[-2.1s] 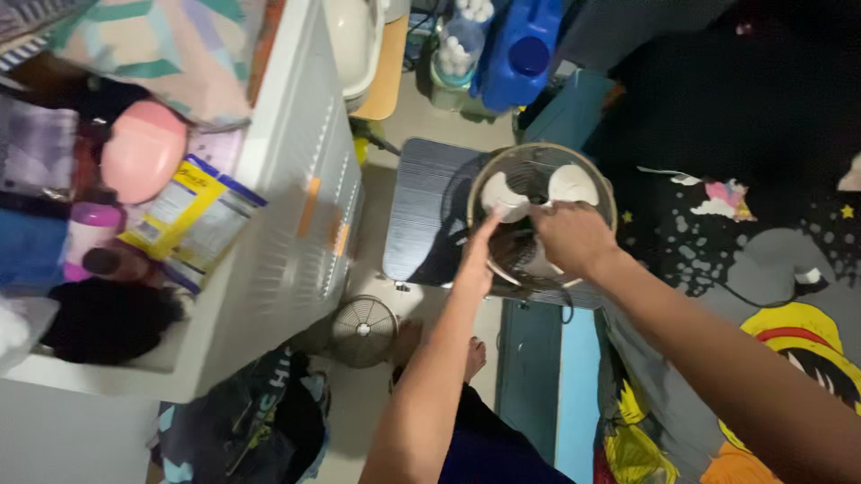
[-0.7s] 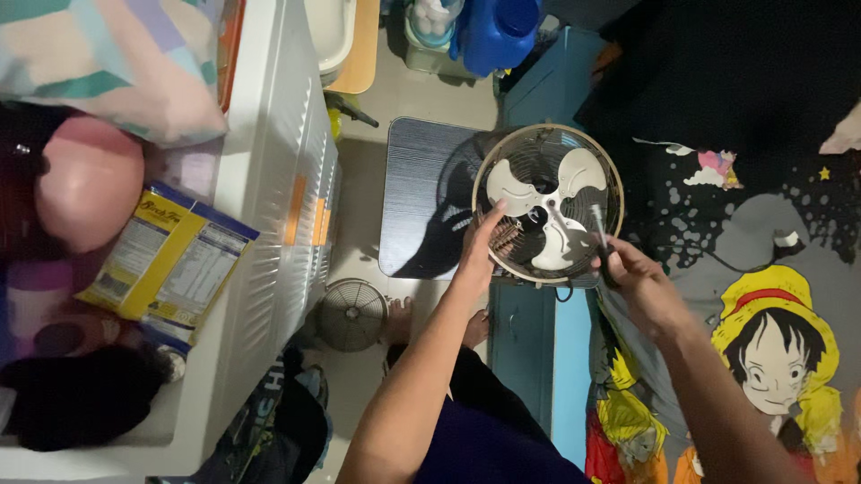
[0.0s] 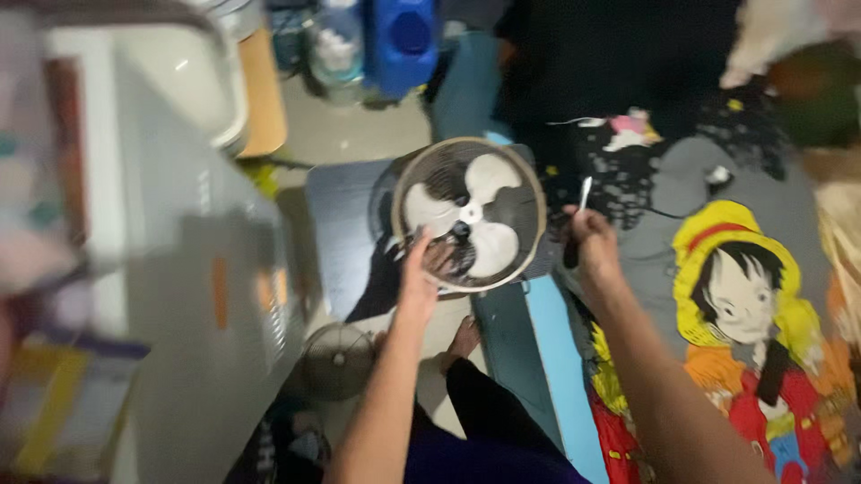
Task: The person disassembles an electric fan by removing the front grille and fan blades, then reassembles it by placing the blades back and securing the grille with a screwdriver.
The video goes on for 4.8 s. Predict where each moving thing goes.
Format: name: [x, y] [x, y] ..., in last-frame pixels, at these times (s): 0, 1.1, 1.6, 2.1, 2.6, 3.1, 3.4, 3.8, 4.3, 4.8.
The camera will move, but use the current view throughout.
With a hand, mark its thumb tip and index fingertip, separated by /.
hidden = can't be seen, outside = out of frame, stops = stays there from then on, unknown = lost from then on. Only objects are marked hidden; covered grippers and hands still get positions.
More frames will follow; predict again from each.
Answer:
right hand: [579, 213]/[568, 212] [521, 222]/[524, 218] [451, 247]/[451, 237] stops

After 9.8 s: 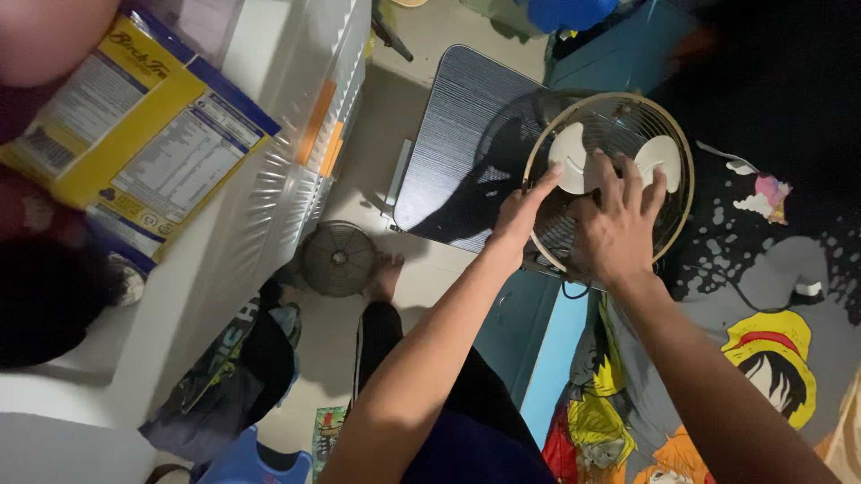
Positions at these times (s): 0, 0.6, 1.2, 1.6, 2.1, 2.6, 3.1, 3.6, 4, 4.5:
left hand: [556, 175]/[543, 186] [503, 183]/[551, 196] [527, 166]/[547, 192] [527, 167]/[534, 181] [551, 164]/[553, 175] [535, 163]/[546, 179] [526, 165]/[537, 194] [497, 170]/[557, 199] [517, 179]/[543, 191] [532, 200]/[542, 205]
right hand: [586, 219]/[582, 210] [578, 227]/[581, 221] [693, 260]/[698, 259] [659, 260]/[664, 255] [615, 240]/[630, 231] [630, 248]/[642, 232] [623, 249]/[636, 242] [568, 221]/[578, 197] [569, 218]/[578, 202] [580, 215]/[581, 197]

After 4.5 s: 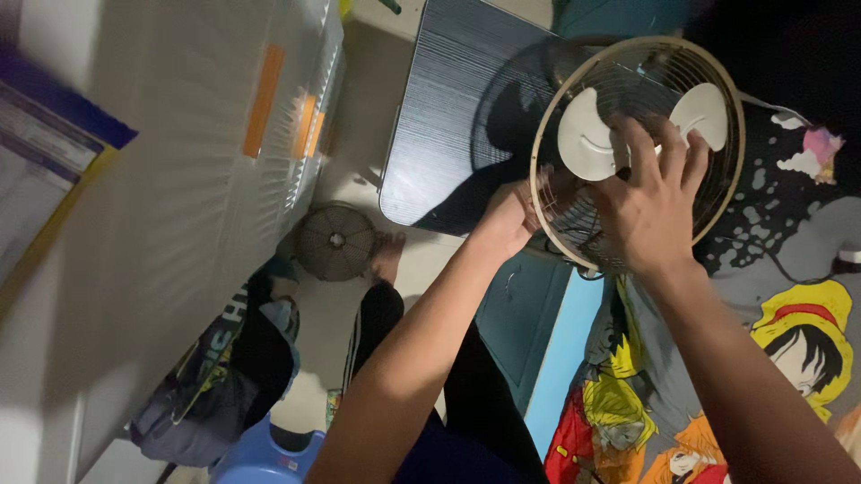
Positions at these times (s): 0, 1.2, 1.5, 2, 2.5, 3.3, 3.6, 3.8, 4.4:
electric fan with white blades and rear wire cage: [636, 155] [637, 152] [643, 158] [664, 166] [770, 191] [743, 188] [719, 182] [685, 168] [661, 160]
left hand: [539, 174]/[552, 179] [552, 183]/[557, 185] [551, 186]/[557, 180] [529, 178]/[535, 172] [559, 135]/[560, 145] [543, 133]/[555, 153] [543, 136]/[567, 165] [543, 134]/[570, 170] [545, 133]/[579, 170]
right hand: [598, 194]/[600, 172] [602, 207]/[612, 196] [669, 233]/[681, 239] [754, 267]/[771, 249] [659, 225]/[668, 208] [755, 200]/[765, 205] [653, 231]/[668, 213] [593, 208]/[602, 175] [593, 200]/[595, 181]

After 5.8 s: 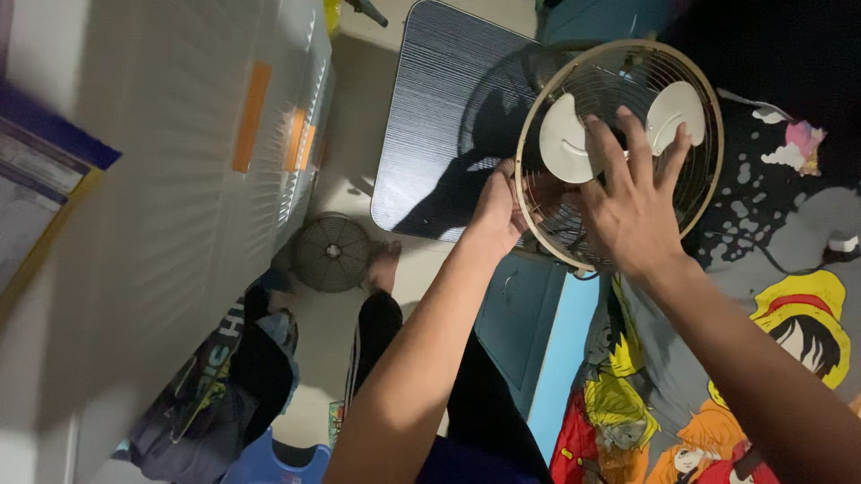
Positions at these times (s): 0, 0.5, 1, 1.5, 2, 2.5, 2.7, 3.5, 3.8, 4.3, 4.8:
small metal washer: hidden hidden hidden hidden hidden [818, 310] outside [738, 244] [674, 204] [657, 194] hidden
left hand: [510, 163]/[541, 170] [522, 163]/[544, 169] [526, 171]/[540, 171] [534, 181]/[540, 183] [461, 182]/[464, 173] [588, 213]/[597, 191] [643, 244]/[650, 221] [652, 278]/[647, 273] [625, 264]/[618, 262] [616, 272]/[614, 269] [603, 276]/[603, 272]
right hand: [578, 200]/[588, 174] [587, 213]/[604, 194] [639, 238]/[659, 234] [644, 240]/[661, 235] [660, 260]/[683, 241] [789, 320]/[799, 291] outside [735, 245]/[735, 234] [671, 205]/[680, 197] [655, 194]/[657, 189] [695, 153]/[687, 144]

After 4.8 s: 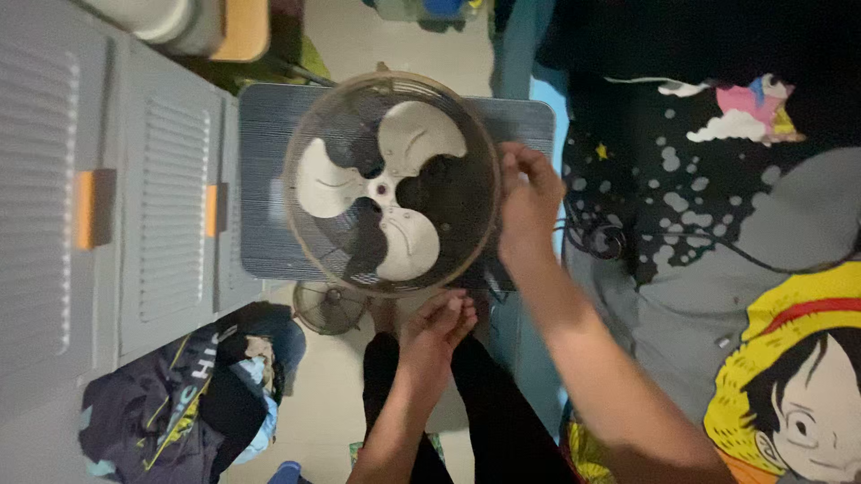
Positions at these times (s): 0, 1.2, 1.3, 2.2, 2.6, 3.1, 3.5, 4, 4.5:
electric fan with white blades and rear wire cage: [390, 186] [310, 169] stops
black-handled socket screwdriver: [514, 222] [514, 222] [514, 222] [484, 224] [448, 229] stops
small metal nut: hidden [487, 214] [487, 214] [487, 214] [482, 213] [508, 156] [507, 145] stops
small dark lock washer: hidden hidden hidden [491, 227] [491, 227] [491, 227] [491, 227] [489, 229] [523, 152]
left hand: [452, 302]/[462, 297] [409, 284]/[416, 277] [428, 284]/[437, 280] [438, 290]/[449, 286] [437, 295]/[447, 293] [437, 298]/[449, 295] [435, 284]/[446, 280] [446, 269]/[456, 267] [468, 243]/[470, 237]
right hand: [510, 159]/[501, 151] [501, 160]/[505, 155] [498, 162]/[502, 158] [516, 199]/[528, 187] [478, 214]/[484, 204] [511, 155]/[517, 154] [508, 170]/[517, 156] [488, 233]/[491, 219] [523, 159]/[529, 148]

